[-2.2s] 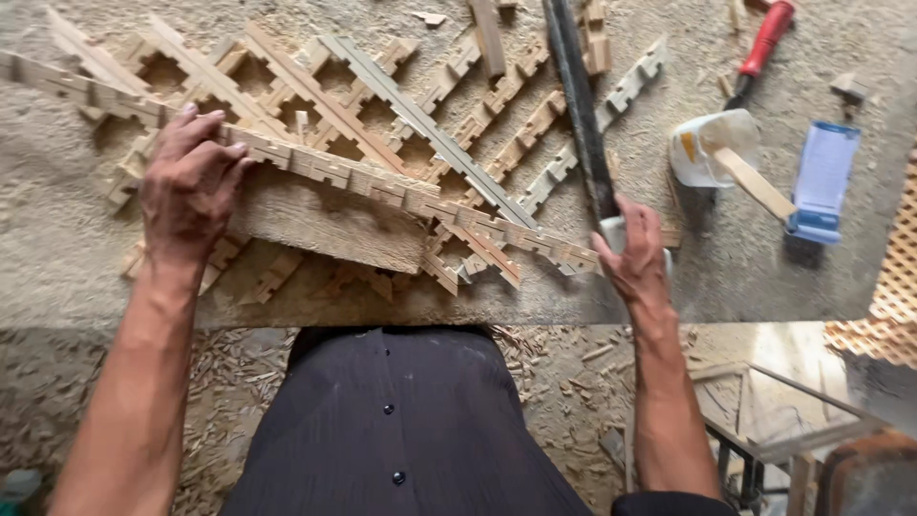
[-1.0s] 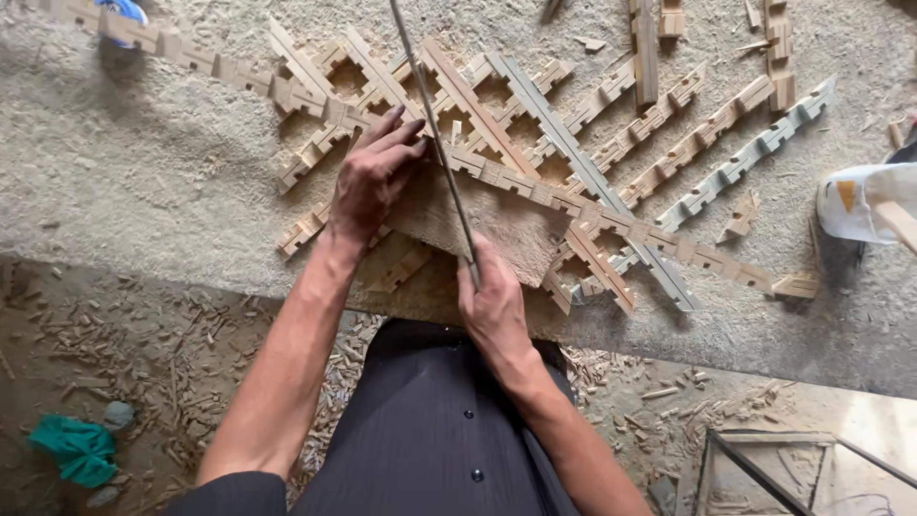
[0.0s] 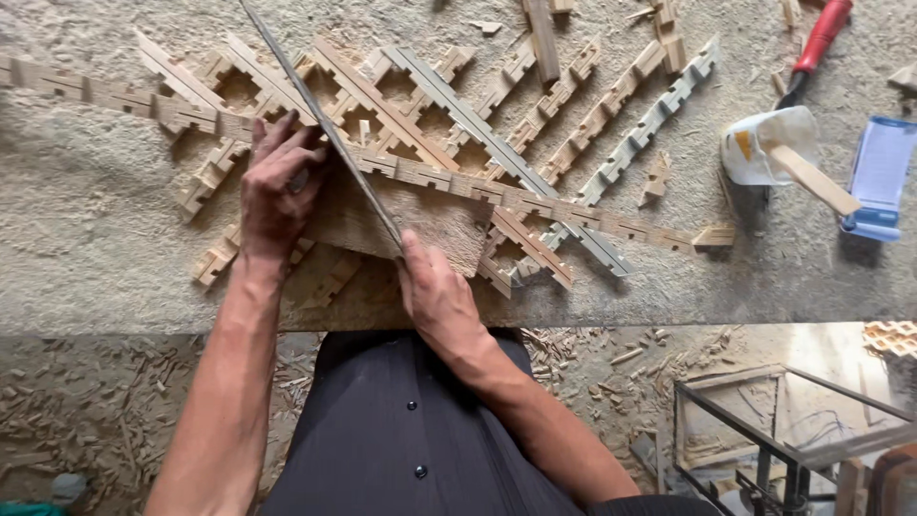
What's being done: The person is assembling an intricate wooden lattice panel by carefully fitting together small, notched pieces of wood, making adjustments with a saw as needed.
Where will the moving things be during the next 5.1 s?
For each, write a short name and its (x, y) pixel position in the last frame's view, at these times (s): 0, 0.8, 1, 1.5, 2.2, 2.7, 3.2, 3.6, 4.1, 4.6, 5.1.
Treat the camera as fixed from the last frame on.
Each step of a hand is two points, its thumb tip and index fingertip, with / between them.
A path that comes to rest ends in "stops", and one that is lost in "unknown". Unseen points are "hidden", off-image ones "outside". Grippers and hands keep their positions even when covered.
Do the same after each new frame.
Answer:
hand saw with white handle: (341, 146) (346, 160) (347, 161) (349, 161) (359, 162) (351, 152) (356, 154) (344, 136) (341, 143) (364, 167) (358, 150)
long notched wooden strip: (322, 148) (318, 150) (314, 146) (350, 155) (330, 154) (299, 144) (311, 149) (323, 148) (331, 151) (321, 155) (321, 145)
left hand: (330, 165)/(326, 157) (331, 159)/(332, 156) (321, 160)/(332, 150) (344, 166)/(335, 149) (362, 166)/(340, 142) (357, 162)/(346, 137) (357, 167)/(348, 140) (356, 175)/(351, 147) (359, 174)/(354, 153) (355, 170)/(349, 149) (349, 171)/(346, 149)
right hand: (397, 266)/(401, 234) (397, 276)/(405, 234) (406, 281)/(409, 232) (416, 274)/(401, 232) (419, 257)/(401, 222) (402, 235)/(385, 205) (419, 246)/(405, 215) (400, 245)/(389, 205) (399, 249)/(388, 218) (421, 280)/(409, 245) (423, 252)/(411, 216)

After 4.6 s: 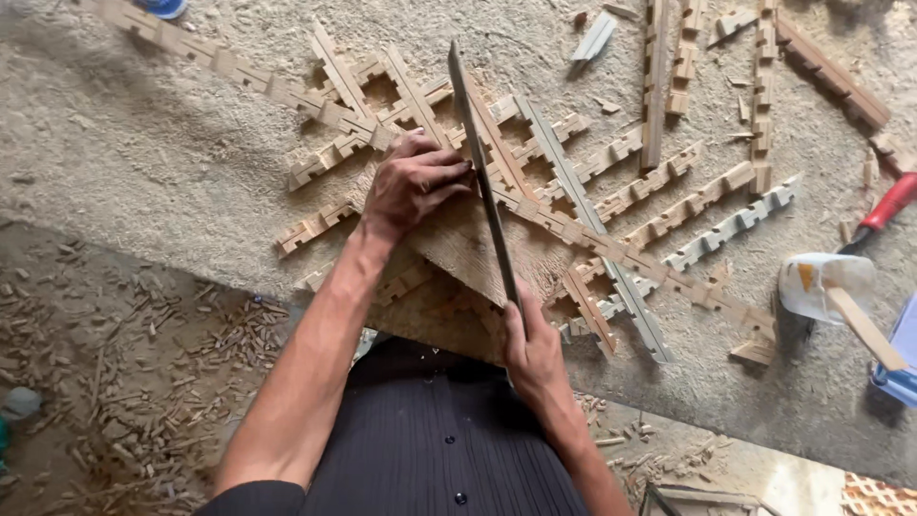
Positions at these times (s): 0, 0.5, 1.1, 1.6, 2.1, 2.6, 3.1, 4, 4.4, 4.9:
hand saw with white handle: (486, 193) (470, 173) (478, 180) (488, 202) (496, 237) (492, 239) (495, 219) (497, 223) (510, 262) (505, 256)
long notched wooden strip: (437, 169) (449, 163) (434, 163) (433, 160) (458, 184) (453, 172) (452, 174) stops
right hand: (505, 309)/(500, 274) (517, 285)/(513, 248) (514, 284)/(511, 249) (518, 321)/(509, 286) (529, 342)/(523, 311) (531, 346)/(517, 320) (529, 333)/(519, 312) (512, 333)/(507, 312) (521, 355)/(517, 329) (523, 352)/(524, 318)

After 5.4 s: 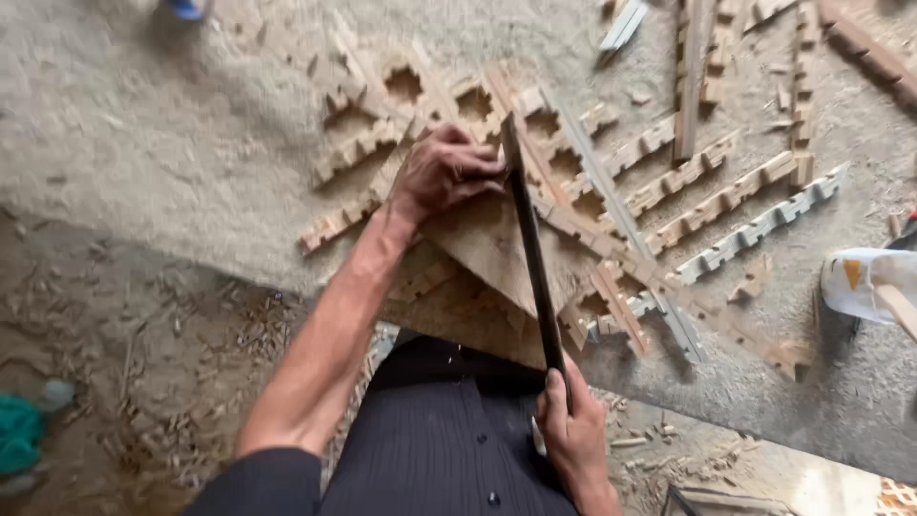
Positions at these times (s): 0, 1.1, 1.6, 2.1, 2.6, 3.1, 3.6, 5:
hand saw with white handle: (537, 265) (580, 101) outside stops
long notched wooden strip: (480, 172) (330, 66) (285, 37) (339, 52) stops
shorter notched wooden strip: hidden (723, 309) (701, 303) (757, 305) (709, 240) (706, 237) (697, 232) (608, 149)
flat wooden block: (487, 241) (487, 241) (487, 241) (487, 241) (492, 221) (488, 218) (504, 222) (540, 228)
flat wooden glue stick: (898, 308) (898, 308) (898, 308) (898, 308) (898, 308) (898, 308) (898, 308) (906, 328)
left hand: (493, 192)/(502, 168) (482, 182)/(492, 151) (348, 99)/(349, 67) (617, 235)/(606, 200) (629, 312)/(633, 293) (609, 307)/(600, 318) (586, 329)/(580, 335) (653, 288)/(661, 236)
right hand: (554, 380)/(550, 349) (596, 171)/(641, 118) (699, 339)/(711, 296) (747, 324)/(758, 301) (703, 282)/(731, 236) (826, 368)/(835, 344) (731, 362)/(751, 346) (835, 299)/outside

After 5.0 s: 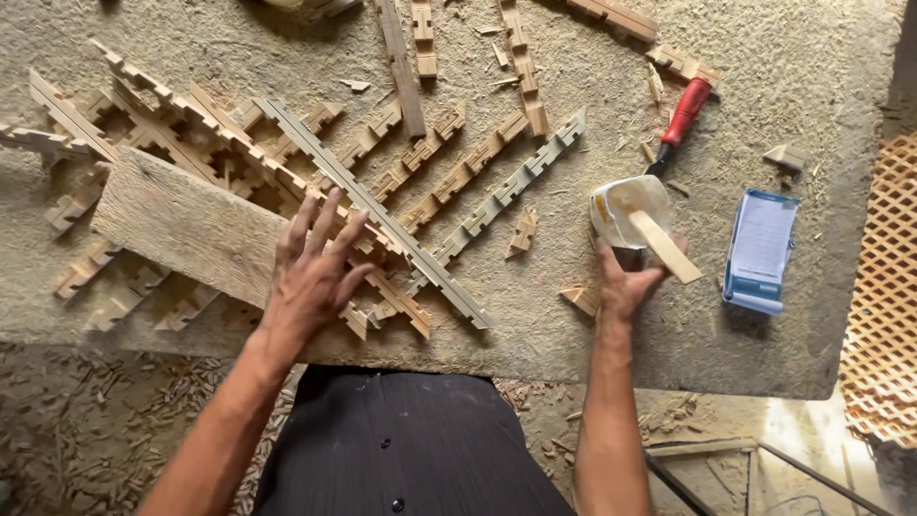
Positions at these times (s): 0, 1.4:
shorter notched wooden strip: (244, 143) (227, 160)
white plastic glue container: (630, 214) (392, 316)
flat wooden glue stick: (665, 247) (456, 328)
left hand: (374, 264)/(364, 213) (401, 353)/(373, 279)
right hand: (594, 234)/(674, 238) (475, 346)/(462, 322)

